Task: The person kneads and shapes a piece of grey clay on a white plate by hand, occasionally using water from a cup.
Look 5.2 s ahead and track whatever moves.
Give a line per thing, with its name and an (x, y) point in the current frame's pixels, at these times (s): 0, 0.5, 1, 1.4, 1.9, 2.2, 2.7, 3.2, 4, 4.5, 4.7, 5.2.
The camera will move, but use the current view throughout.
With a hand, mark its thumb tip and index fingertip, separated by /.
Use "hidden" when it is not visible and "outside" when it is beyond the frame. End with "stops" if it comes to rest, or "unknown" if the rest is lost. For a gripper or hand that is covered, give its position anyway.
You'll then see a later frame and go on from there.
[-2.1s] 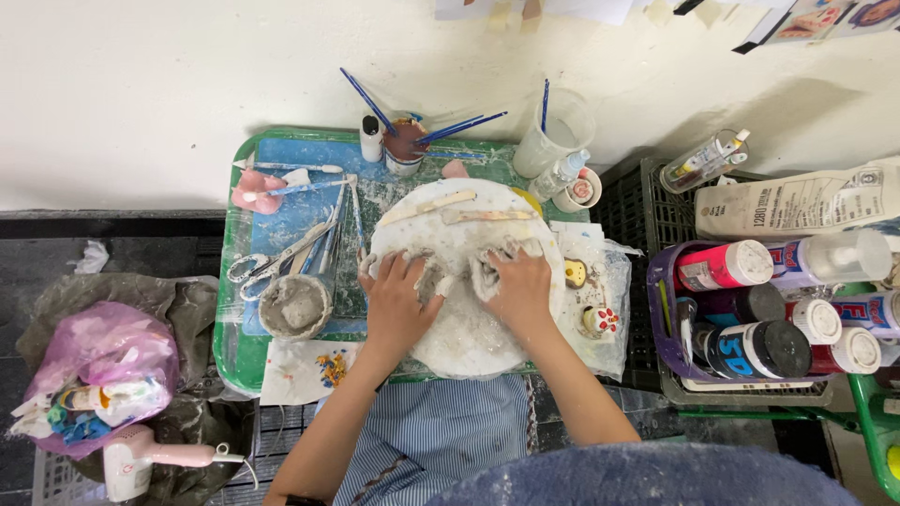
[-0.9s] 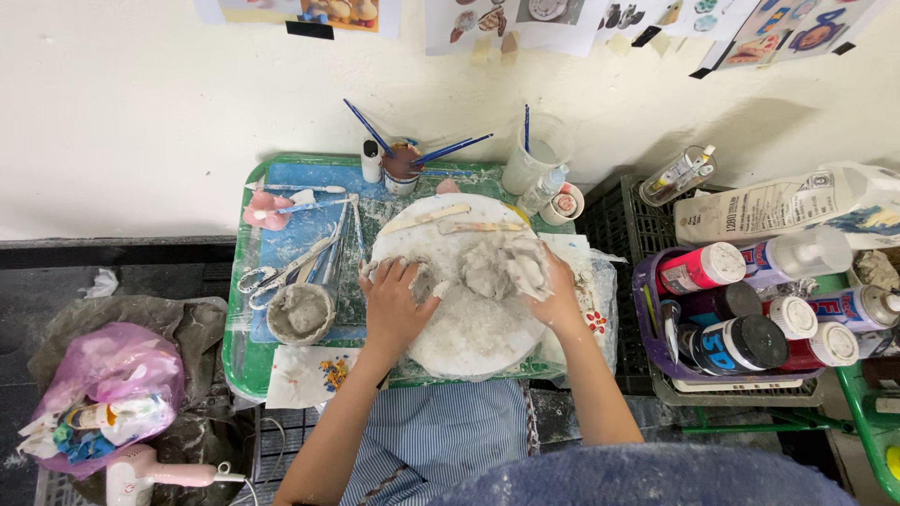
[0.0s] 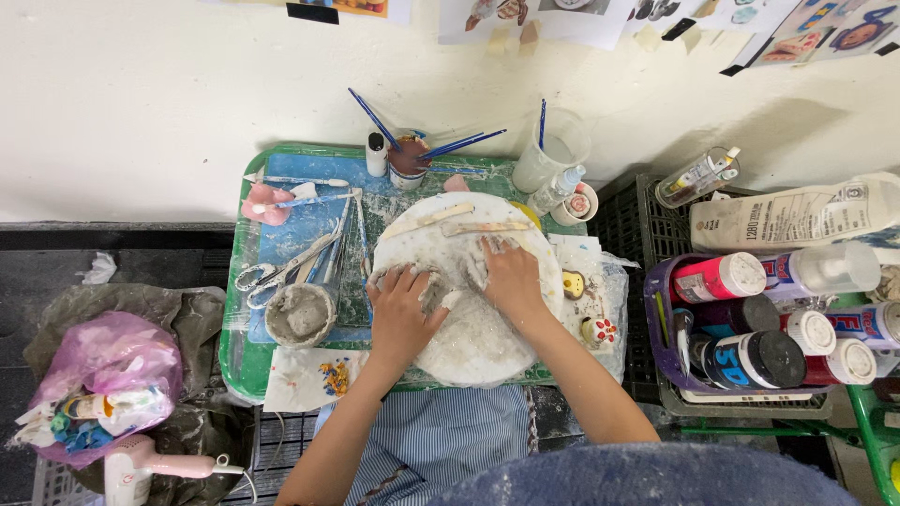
lump of grey clay: (487, 270) (487, 273) (483, 276) (522, 265) (484, 287) (465, 295) (458, 294) (460, 295) (459, 296) (458, 291) stops
left hand: (444, 312)/(426, 275) (441, 307)/(430, 279) (447, 317)/(425, 268) (446, 316)/(420, 268) (456, 332)/(439, 281) (450, 320)/(438, 276) (439, 312)/(437, 290) (445, 318)/(434, 286) (438, 317)/(432, 284) (425, 303)/(429, 281) stops
right hand: (485, 269)/(484, 237) (502, 315)/(508, 261) (471, 283)/(479, 241) (533, 241)/(516, 244) (500, 289)/(498, 269) (483, 322)/(490, 278) (474, 313)/(480, 273) (473, 325)/(488, 270) (474, 319)/(480, 266) (485, 313)/(490, 273) (480, 313)/(489, 271) (485, 309)/(476, 269)

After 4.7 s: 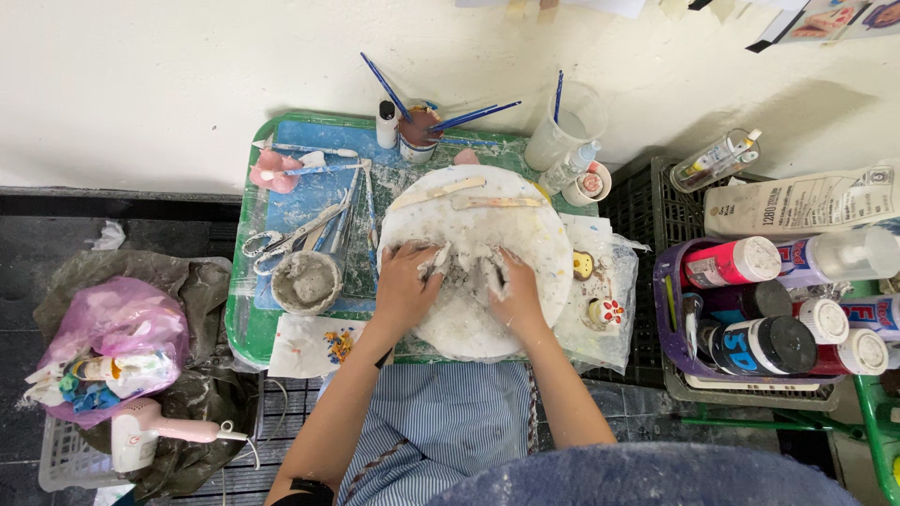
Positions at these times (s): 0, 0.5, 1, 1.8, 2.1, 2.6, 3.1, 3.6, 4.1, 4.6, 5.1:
left hand: (438, 274)/(439, 249) (440, 274)/(435, 240) (434, 272)/(435, 253) (441, 284)/(433, 243) (442, 282)/(433, 241) (445, 282)/(431, 242) (445, 278)/(430, 240) (450, 284)/(445, 248) (448, 283)/(441, 250) (443, 275)/(438, 246) (449, 283)/(425, 232)
right hand: (489, 290)/(500, 247) (495, 285)/(487, 243) (492, 274)/(495, 235) (478, 311)/(474, 277) (469, 312)/(473, 270) (455, 320)/(467, 264) (471, 309)/(479, 266) (485, 290)/(490, 265) (494, 288)/(497, 242) (496, 286)/(501, 235) (498, 299)/(504, 251)

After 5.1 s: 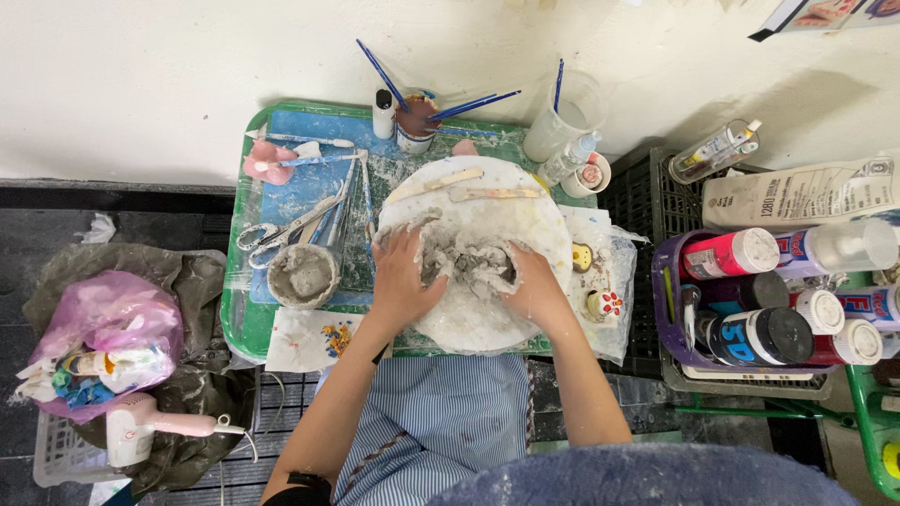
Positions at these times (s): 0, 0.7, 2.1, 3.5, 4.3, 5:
left hand: (444, 277)/(418, 225) (443, 271)/(436, 243) (456, 286)/(446, 241) stops
right hand: (493, 293)/(499, 244) (489, 323)/(513, 259) (471, 298)/(489, 242) (487, 291)/(498, 252) (493, 308)/(523, 241) (490, 278)/(494, 244)

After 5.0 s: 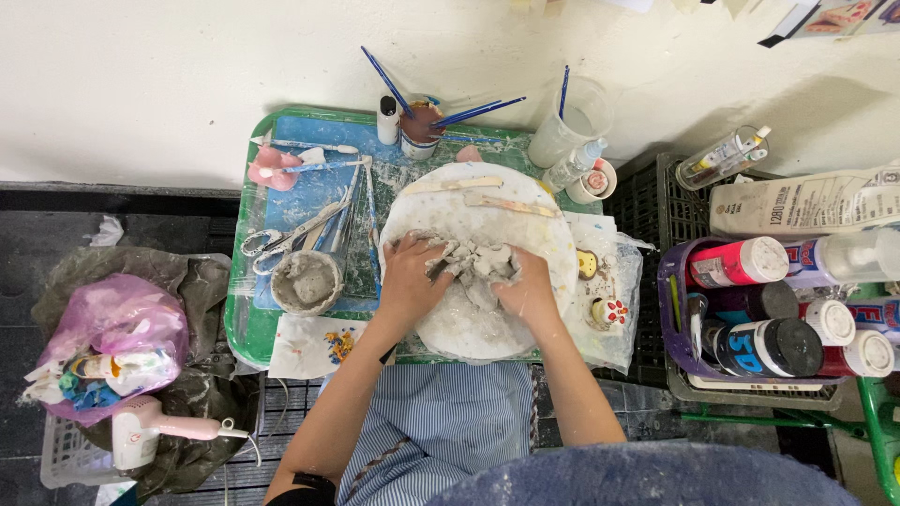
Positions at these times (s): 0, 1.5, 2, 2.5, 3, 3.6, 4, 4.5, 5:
lump of grey clay: (477, 264) (480, 266) (479, 263) (491, 267) (487, 265) (480, 261) (477, 261) (564, 292) (490, 279)
left hand: (450, 276)/(447, 250) (458, 273)/(457, 236) (462, 275)/(467, 241) (452, 273)/(452, 236) (469, 284)/(468, 244) (410, 266)/(418, 236) (424, 296)/(418, 241) (439, 303)/(428, 247) (443, 307)/(431, 246)
right hand: (492, 283)/(496, 249) (489, 303)/(501, 239) (492, 304)/(494, 241) (517, 310)/(520, 237) (508, 304)/(511, 257) (496, 292)/(521, 258) (477, 290)/(470, 231) (557, 291)/(570, 283) (476, 299)/(495, 254)

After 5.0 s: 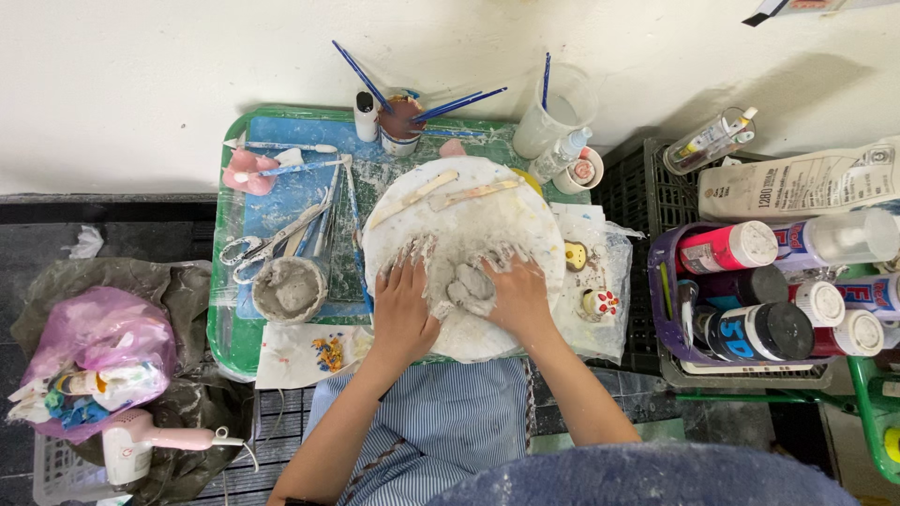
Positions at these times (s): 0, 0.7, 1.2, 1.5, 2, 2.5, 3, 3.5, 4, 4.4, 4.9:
lump of grey clay: (478, 282) (474, 268) (463, 271) (546, 249) (485, 272) (476, 259) (475, 263) (468, 259) (483, 240) (482, 244) (476, 244)
left hand: (431, 314)/(416, 254) (431, 309)/(415, 257) (425, 312)/(412, 257) (425, 313)/(409, 259) (426, 313)/(410, 258) (425, 317)/(408, 259) (429, 310)/(410, 258) (429, 310)/(407, 256) (430, 315)/(409, 260) (435, 313)/(410, 261) (433, 322)/(408, 272)
right hand: (465, 303)/(483, 257) (473, 309)/(499, 237) (455, 281)/(455, 251) (553, 226)/(544, 218) (500, 289)/(525, 222) (468, 268)/(476, 231) (479, 297)/(498, 229) (460, 277)/(463, 225) (468, 239)/(472, 204) (490, 286)/(492, 219) (473, 278)/(477, 219)

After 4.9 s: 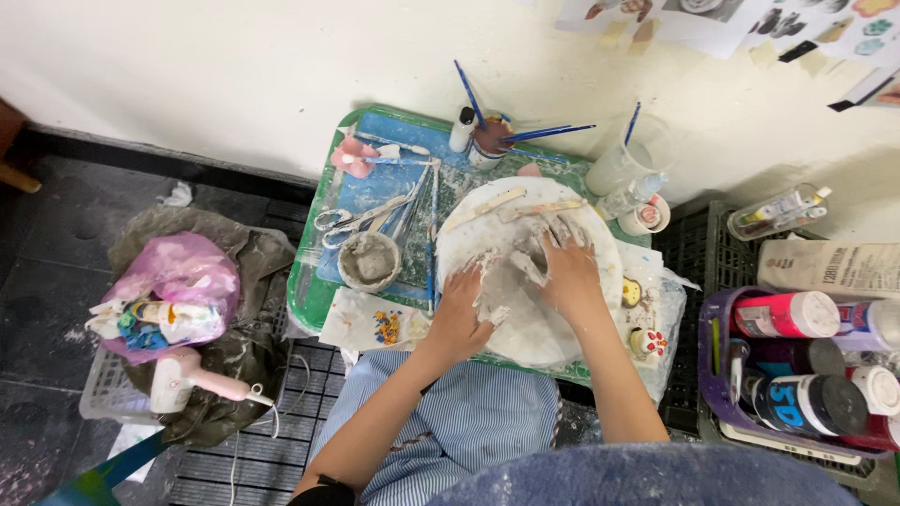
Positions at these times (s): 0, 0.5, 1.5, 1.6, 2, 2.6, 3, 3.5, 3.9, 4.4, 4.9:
lump of grey clay: (543, 256) (565, 249) (560, 275) (557, 278) (551, 281) (539, 286) (534, 288) (530, 276) (511, 266) (547, 279) (547, 277)
left hand: (491, 316)/(478, 265) (480, 335)/(475, 283) (472, 309)/(470, 256) (474, 307)/(471, 256) (469, 311)/(464, 255) (482, 307)/(470, 262) (504, 312)/(500, 269) (483, 277)/(488, 254) (512, 299)/(526, 261) (519, 307)/(518, 267) (500, 302)/(498, 268)
right hand: (532, 288)/(548, 233) (557, 269)/(569, 227) (547, 294)/(572, 246) (542, 294)/(563, 248) (534, 294)/(549, 260) (518, 302)/(549, 262) (516, 306)/(583, 265) (515, 312)/(569, 262) (657, 276)/(661, 254) (539, 283)/(551, 253) (540, 276)/(547, 262)

